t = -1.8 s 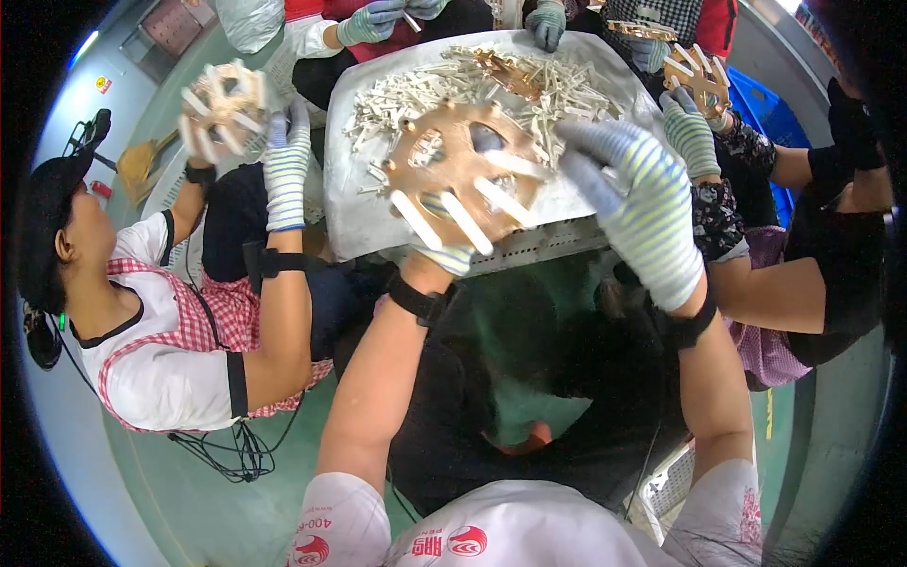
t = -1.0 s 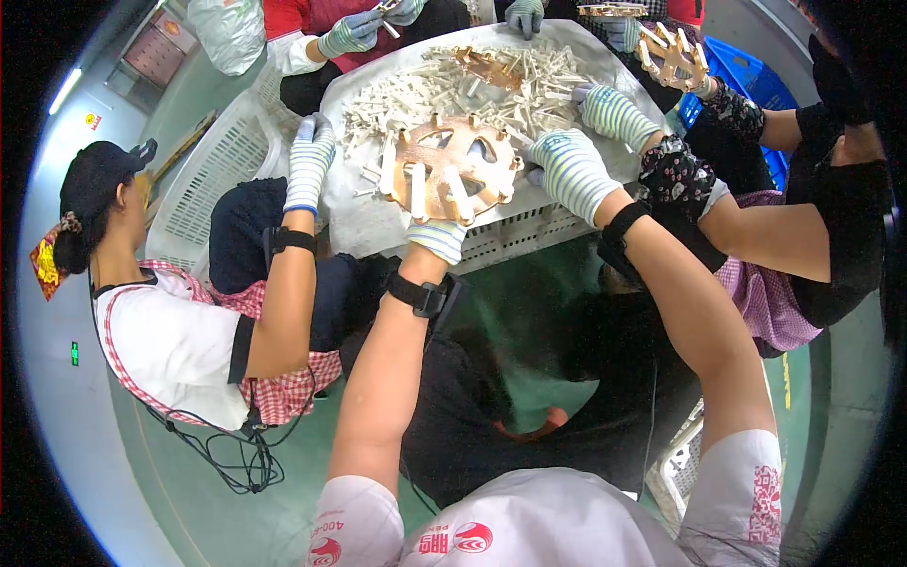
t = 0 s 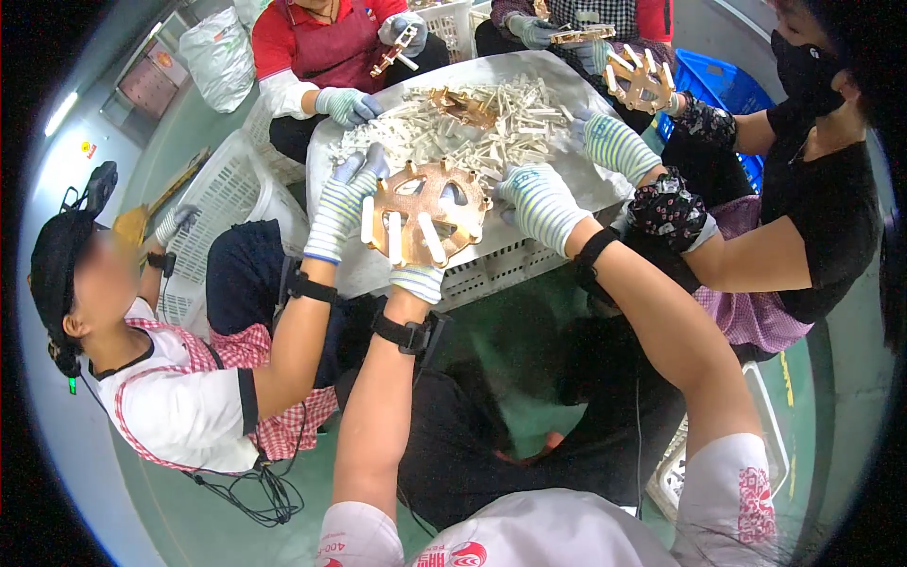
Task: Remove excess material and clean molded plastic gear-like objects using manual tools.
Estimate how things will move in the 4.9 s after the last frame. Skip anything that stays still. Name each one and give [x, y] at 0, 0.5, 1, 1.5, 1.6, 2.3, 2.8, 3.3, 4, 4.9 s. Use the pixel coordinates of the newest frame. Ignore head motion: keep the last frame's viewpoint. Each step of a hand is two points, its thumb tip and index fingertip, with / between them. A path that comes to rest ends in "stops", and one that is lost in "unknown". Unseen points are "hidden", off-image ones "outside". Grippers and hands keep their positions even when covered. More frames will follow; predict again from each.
copper-colored spoked gear wheel: [428, 213] [434, 213] [448, 213] [451, 215] [445, 213] [453, 224] [442, 232] [453, 224] [409, 201] [450, 209]
small white plastic strip: hidden hidden hidden hidden [515, 163] [506, 199] [493, 219] [496, 274] hidden hidden
left hand: [442, 227]/[429, 197] [463, 232]/[444, 196] [477, 223]/[461, 190] [498, 240]/[486, 201] [496, 237]/[483, 199] [490, 249]/[484, 211] [486, 256]/[480, 217] [494, 237]/[486, 196] [434, 203]/[422, 179] [482, 224]/[468, 183]
right hand: [511, 207]/[508, 198] [506, 206]/[505, 197] [503, 211]/[506, 195] [523, 199]/[522, 192] [529, 177]/[527, 177] [522, 201]/[510, 202] [515, 221]/[507, 217] [520, 259]/[507, 246] [545, 180]/[552, 172] [514, 191]/[512, 178]

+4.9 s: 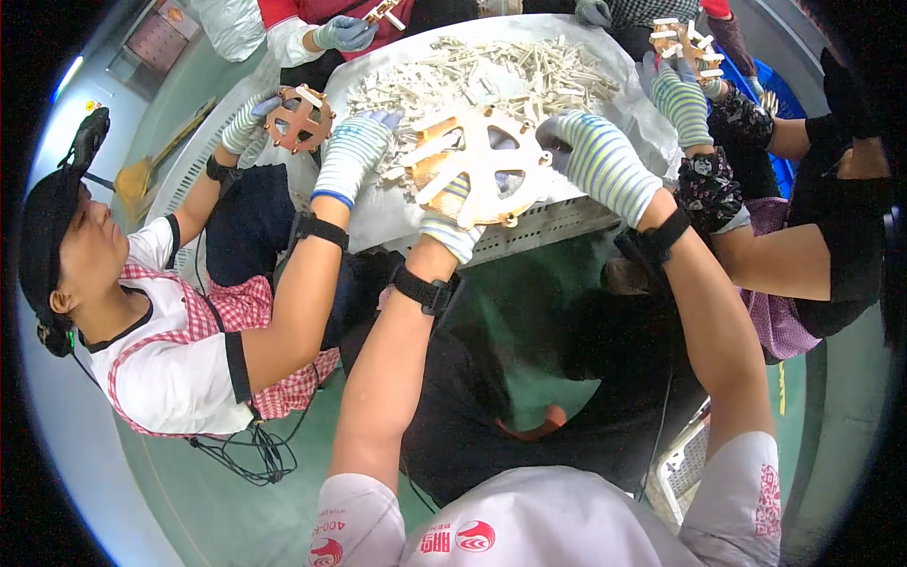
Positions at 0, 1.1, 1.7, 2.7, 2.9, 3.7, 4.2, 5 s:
copper-colored spoked gear wheel: [478, 163] [468, 164] [467, 168] [412, 148] [418, 151] [451, 159] hidden hidden
small white plastic strip: hidden [542, 128] [522, 153] [453, 139] [462, 147] hidden hidden hidden
left hand: [511, 183]/[500, 137] [489, 170]/[479, 134] [490, 177]/[486, 143] [425, 154]/[428, 128] [430, 163]/[430, 136] [457, 164]/[454, 129] unknown
right hand: [549, 151]/[546, 138] [566, 135]/[544, 135] [544, 152]/[527, 153] [564, 139]/[560, 129] [551, 153]/[550, 144] [543, 133]/[543, 123] [532, 152]/[531, 137] [562, 146]/[543, 153]

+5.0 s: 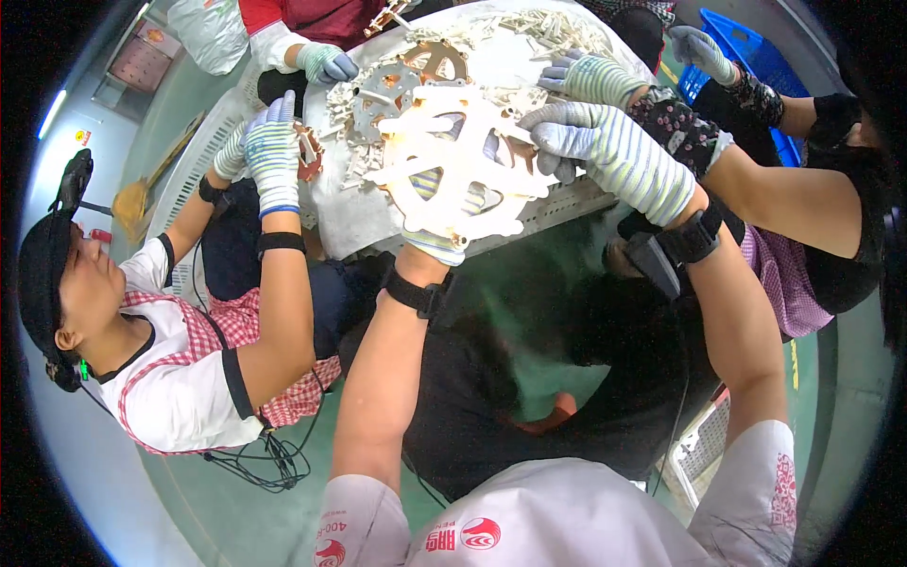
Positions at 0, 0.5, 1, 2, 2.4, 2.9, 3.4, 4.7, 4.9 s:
copper-colored spoked gear wheel: hidden hidden hidden [440, 168] [406, 148] [420, 152] [454, 153] [463, 170] [460, 171]
small white plastic strip: [516, 133] [496, 157] [482, 139] [488, 162] [444, 121] hidden hidden hidden hidden
right hand: [543, 132]/[525, 141] [527, 156]/[515, 147] [505, 199]/[496, 162] [534, 185]/[508, 156] [589, 119]/[584, 109] [569, 107]/[578, 102] [524, 138]/[523, 119] [541, 144]/[533, 143] [539, 146]/[532, 142]

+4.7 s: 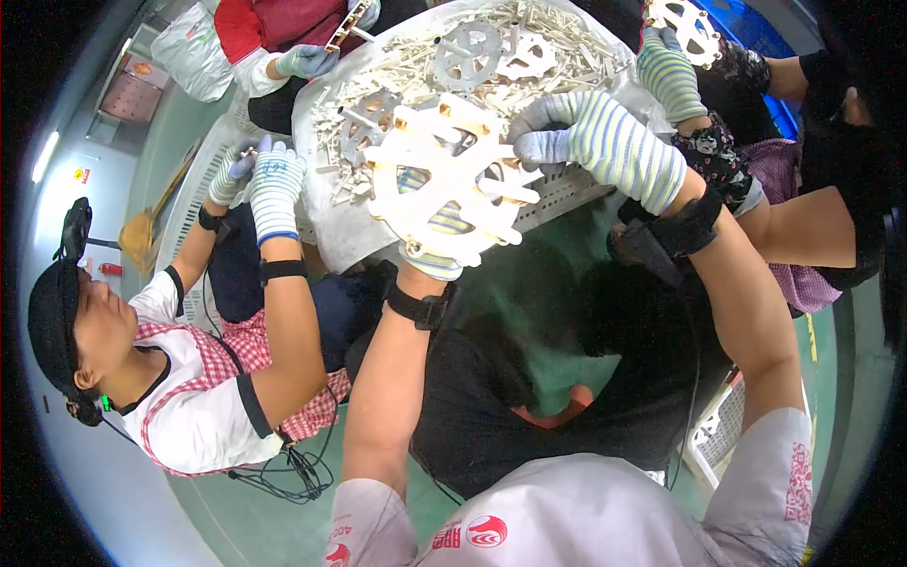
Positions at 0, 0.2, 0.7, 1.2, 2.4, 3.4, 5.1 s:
copper-colored spoked gear wheel: [446, 177] [442, 180] [467, 169] hidden hidden hidden hidden
copper-colored spoked gear wheel: [469, 55] [469, 55] [469, 55] hidden hidden [417, 107] [452, 147]
left hand: [508, 203]/[501, 154] [500, 199]/[495, 149] [501, 188]/[499, 147] [492, 136]/[482, 88] [431, 202]/[433, 182] [381, 98]/[398, 103] [419, 166]/[414, 171]
right hand: [518, 144]/[511, 143] [516, 147]/[510, 142] [508, 186]/[504, 169] unknown

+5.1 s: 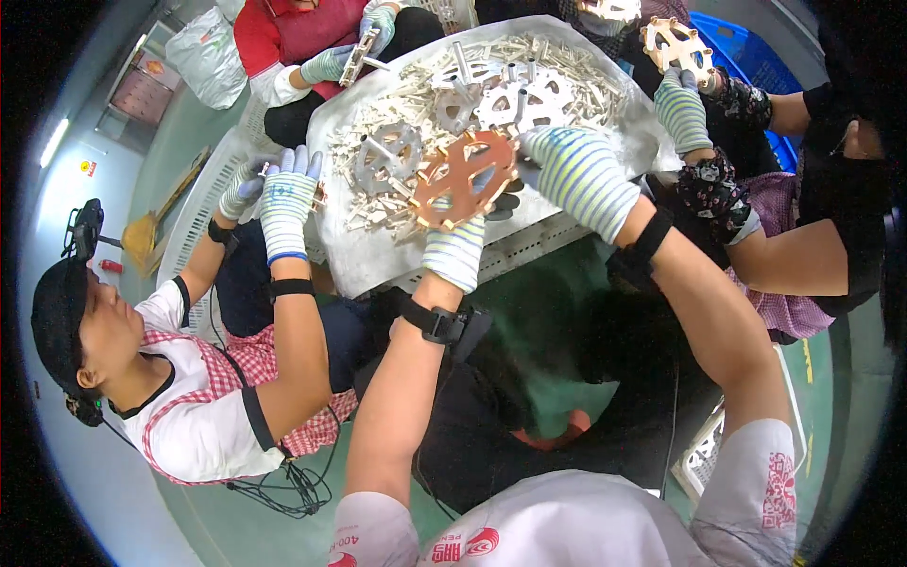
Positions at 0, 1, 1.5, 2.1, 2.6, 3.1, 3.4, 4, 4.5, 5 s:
copper-colored spoked gear wheel: [465, 179] [465, 180] [447, 176] [454, 181] [451, 208] [460, 195] [459, 184] [426, 189] [455, 181] [452, 186]
small white plastic strip: hidden hidden hidden [507, 170] [501, 216] [506, 241] [504, 211] [463, 221] [478, 223] hidden
left hand: [432, 196]/[427, 201] [502, 202]/[486, 193] [499, 191]/[473, 160] [496, 196]/[464, 143] [503, 219]/[480, 162] [507, 226]/[490, 161] [504, 226]/[484, 165] [481, 223]/[456, 170] [510, 206]/[475, 148] [509, 217]/[475, 157]
right hand: [520, 165]/[525, 155] [529, 167]/[523, 160] [553, 139]/[543, 138] [530, 169]/[516, 175] [525, 211]/[511, 206] [532, 228]/[522, 216] [559, 167]/[541, 164] [595, 158]/[603, 148] [564, 124]/[565, 115] [533, 178]/[520, 179]

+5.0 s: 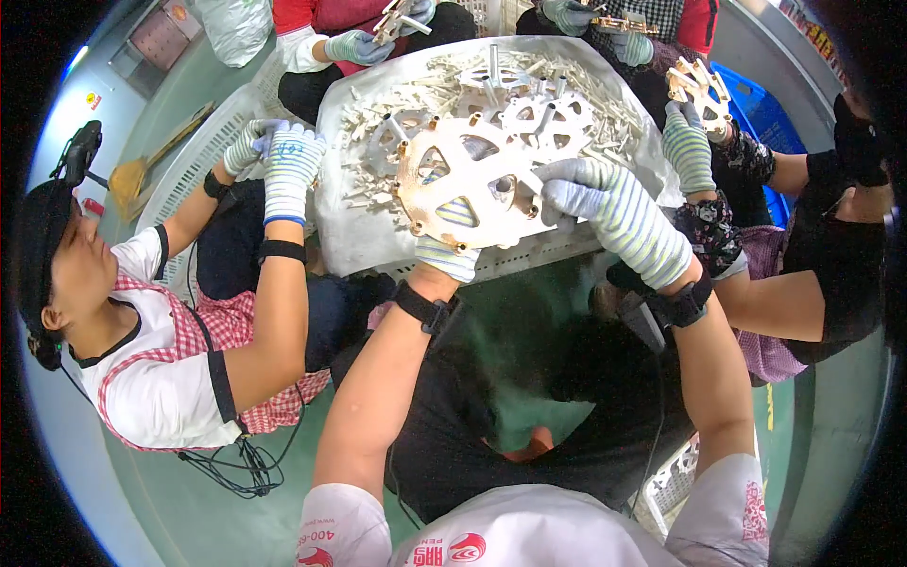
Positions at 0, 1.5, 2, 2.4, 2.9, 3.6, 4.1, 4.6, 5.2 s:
copper-colored spoked gear wheel: [469, 180] [408, 171] [441, 182] [477, 183] [473, 185] [464, 192] [424, 168] [461, 180] [473, 187]
small white plastic strip: hidden [401, 204] [438, 219] [477, 232] [479, 243] [471, 256] [411, 213] [427, 220] [441, 235]
small white plastic strip: [527, 177] [430, 171] [470, 191] [512, 206] [510, 219] [504, 235] [449, 192] [468, 216] [484, 231]
small white plastic strip: hidden hidden hidden hidden [550, 161] [516, 195] [465, 160] [495, 190] [515, 205]
left hand: [518, 221]/[496, 157] [422, 165]/[434, 170] [474, 199]/[463, 174] [509, 206]/[498, 173] [499, 207]/[487, 168] [501, 198]/[490, 151] [406, 167]/[433, 138] [492, 205]/[476, 162] [491, 195]/[485, 157]
right hand: [556, 186]/[539, 186] [610, 161]/[604, 155] [592, 174]/[597, 169] [549, 188]/[549, 178] [572, 166]/[561, 173] [540, 199]/[532, 194] [566, 178]/[567, 163] [564, 180]/[561, 172] [542, 184]/[540, 171]

